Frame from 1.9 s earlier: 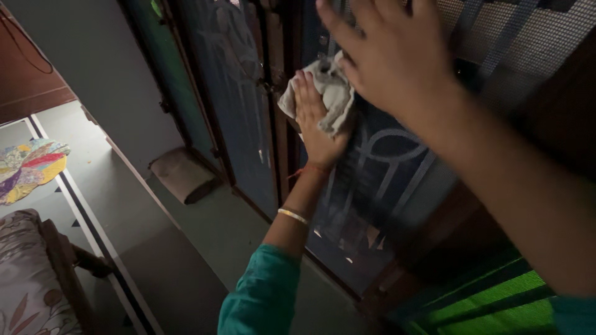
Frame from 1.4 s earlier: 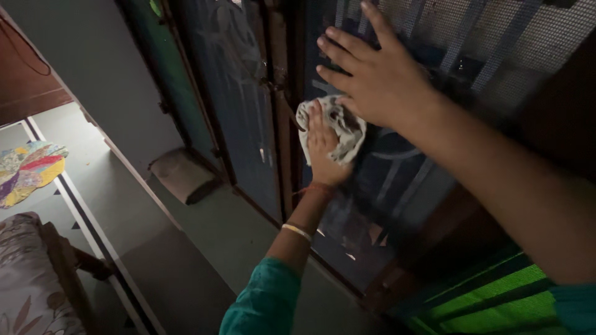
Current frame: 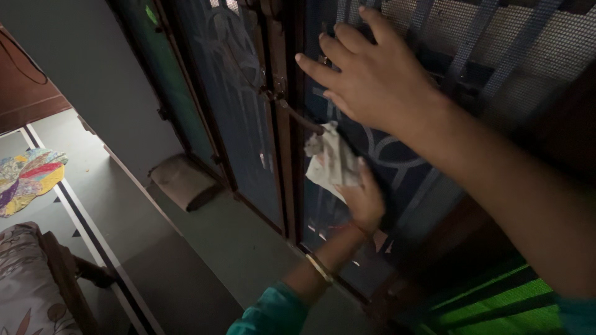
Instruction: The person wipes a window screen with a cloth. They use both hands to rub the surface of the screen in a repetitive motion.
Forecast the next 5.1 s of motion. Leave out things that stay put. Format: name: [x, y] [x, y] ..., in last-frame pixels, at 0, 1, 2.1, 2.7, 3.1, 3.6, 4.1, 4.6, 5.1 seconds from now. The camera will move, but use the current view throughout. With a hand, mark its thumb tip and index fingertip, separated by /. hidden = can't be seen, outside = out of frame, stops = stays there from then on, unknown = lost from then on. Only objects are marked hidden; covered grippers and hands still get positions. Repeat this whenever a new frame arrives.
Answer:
white cleaning cloth: [332, 162] [416, 189] [333, 114] [347, 147] [328, 172] [334, 158] [412, 158] [389, 153] [415, 170]
left hand: [358, 157]/[341, 148] [425, 208]/[445, 194] [359, 117]/[338, 94] [360, 156]/[349, 128] [344, 181]/[332, 158] [362, 169]/[331, 156] [470, 182]/[471, 142] [417, 171]/[412, 132] [455, 192]/[458, 161]
right hand: [330, 92]/[301, 55] [348, 64]/[334, 32] [344, 70]/[333, 37] [349, 73]/[338, 39] [348, 73]/[338, 41] [355, 58]/[344, 33] [380, 96]/[363, 77] [404, 68]/[387, 34] [386, 69]/[384, 25]

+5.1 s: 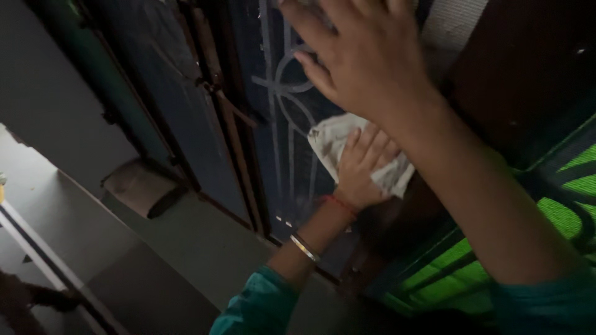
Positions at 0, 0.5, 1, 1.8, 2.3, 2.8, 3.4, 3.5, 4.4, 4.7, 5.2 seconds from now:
white cleaning cloth: [359, 152] [332, 168] [275, 133] [288, 168] [304, 129] [279, 190] [294, 155] [308, 163] [381, 185] [377, 203] [334, 221]
left hand: [397, 170]/[396, 140] [356, 176]/[345, 151] [300, 141]/[290, 119] [300, 156]/[280, 169] [327, 140]/[311, 113] [293, 184]/[296, 175] [322, 161]/[300, 147] [335, 174]/[313, 155] [372, 211]/[370, 186] [360, 221]/[368, 195] [344, 236]/[364, 227]
right hand: [309, 51]/[294, 4] [319, 81]/[327, 80] [314, 89]/[329, 83] [330, 165]/[314, 135] [341, 188]/[339, 166] [341, 180]/[336, 156] [343, 180]/[340, 158] [344, 183]/[348, 162] [289, 218]/[305, 190] [292, 218]/[308, 190] [344, 185]/[364, 164]

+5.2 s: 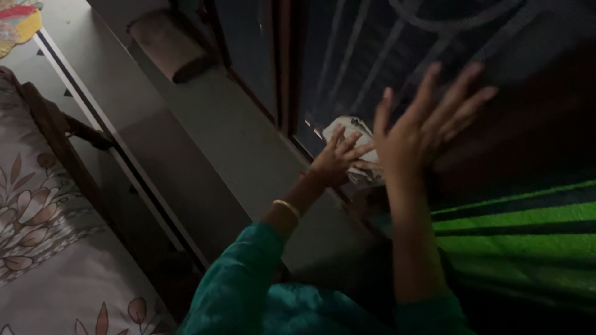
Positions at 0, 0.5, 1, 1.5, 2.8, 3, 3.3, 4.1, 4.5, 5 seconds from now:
white cleaning cloth: [352, 147] [347, 115] [301, 93] [291, 131] [323, 182] [347, 215] [341, 202] [309, 176] [346, 161] [304, 152]
left hand: [357, 165]/[383, 160] [376, 126]/[362, 97] [323, 101]/[314, 89] [299, 120]/[317, 119] [334, 178]/[330, 196] [350, 198]/[344, 207] [358, 197]/[350, 185] [307, 174]/[334, 160] [378, 161]/[386, 155] [306, 141]/[328, 139]
right hand: [387, 100]/[430, 73] [367, 106]/[413, 65] [358, 107]/[406, 68] [347, 117]/[399, 80] [344, 116]/[394, 73] [341, 118]/[389, 76] [339, 119]/[383, 74] [346, 123]/[379, 80] [338, 126]/[376, 83] [342, 137]/[375, 95]

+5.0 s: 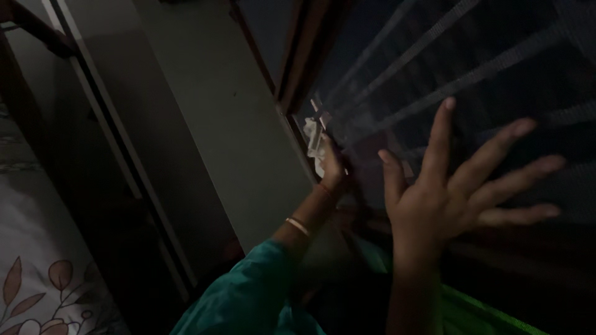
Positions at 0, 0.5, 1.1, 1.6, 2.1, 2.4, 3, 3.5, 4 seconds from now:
white cleaning cloth: [315, 143] [302, 123] [369, 98] [393, 182] [355, 169] [338, 169] [318, 155] [367, 79] [316, 114]
left hand: [323, 133]/[345, 135] [310, 103]/[337, 98] [399, 120]/[384, 85] [434, 229]/[419, 179] [376, 165]/[399, 163] [349, 153]/[377, 156] [317, 129]/[343, 130] [397, 94]/[376, 70] [335, 115]/[342, 110]
right hand: [391, 160]/[453, 121] [388, 153]/[451, 118] [420, 170]/[461, 126] [444, 196]/[473, 151] [430, 189]/[454, 147] [420, 178]/[443, 143] [412, 172]/[440, 141] [411, 170]/[438, 137] [412, 169]/[441, 143]

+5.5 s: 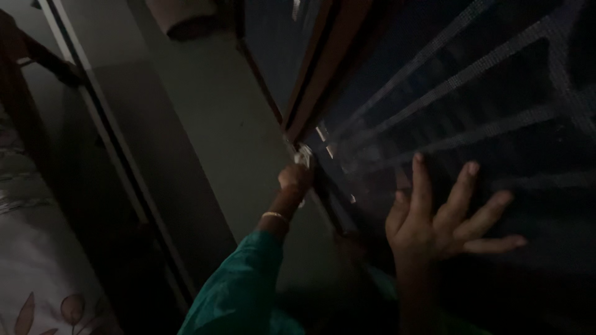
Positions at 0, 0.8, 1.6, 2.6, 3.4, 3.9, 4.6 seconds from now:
white cleaning cloth: [304, 160] [345, 236] [414, 313] [594, 117] outside [502, 44] [369, 115]
left hand: [307, 172]/[303, 180] [355, 247]/[351, 243] [517, 261]/[531, 255] [499, 77]/[512, 65] outside outside outside
right hand: [401, 187]/[427, 162] [394, 193]/[433, 159] [496, 323]/[528, 234] outside outside [438, 59]/[477, 2] [349, 131]/[350, 89]

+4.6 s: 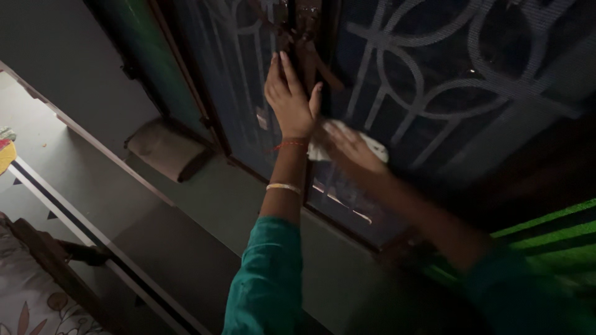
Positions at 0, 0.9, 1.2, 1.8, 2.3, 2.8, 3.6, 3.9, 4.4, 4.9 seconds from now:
white cleaning cloth: [345, 144] [513, 60] [398, 155] [443, 8] [371, 46] [366, 110] [349, 174] [338, 198] [343, 203] [462, 106]
left hand: [320, 80]/[283, 55] [319, 78]/[284, 56] [320, 79]/[285, 57] [320, 79]/[286, 57] [320, 82]/[285, 59] [331, 89]/[292, 60] [331, 82]/[305, 63] [328, 78]/[301, 59] [329, 77]/[304, 59] [330, 81]/[307, 61]
right hand: [338, 162]/[323, 136] [470, 80]/[516, 32] [382, 155]/[386, 138] [393, 25]/outside [346, 74]/[340, 40] [341, 126]/[340, 96] [329, 179]/[320, 162] [332, 204]/[318, 189] [345, 214]/[328, 198] [422, 137]/[448, 94]

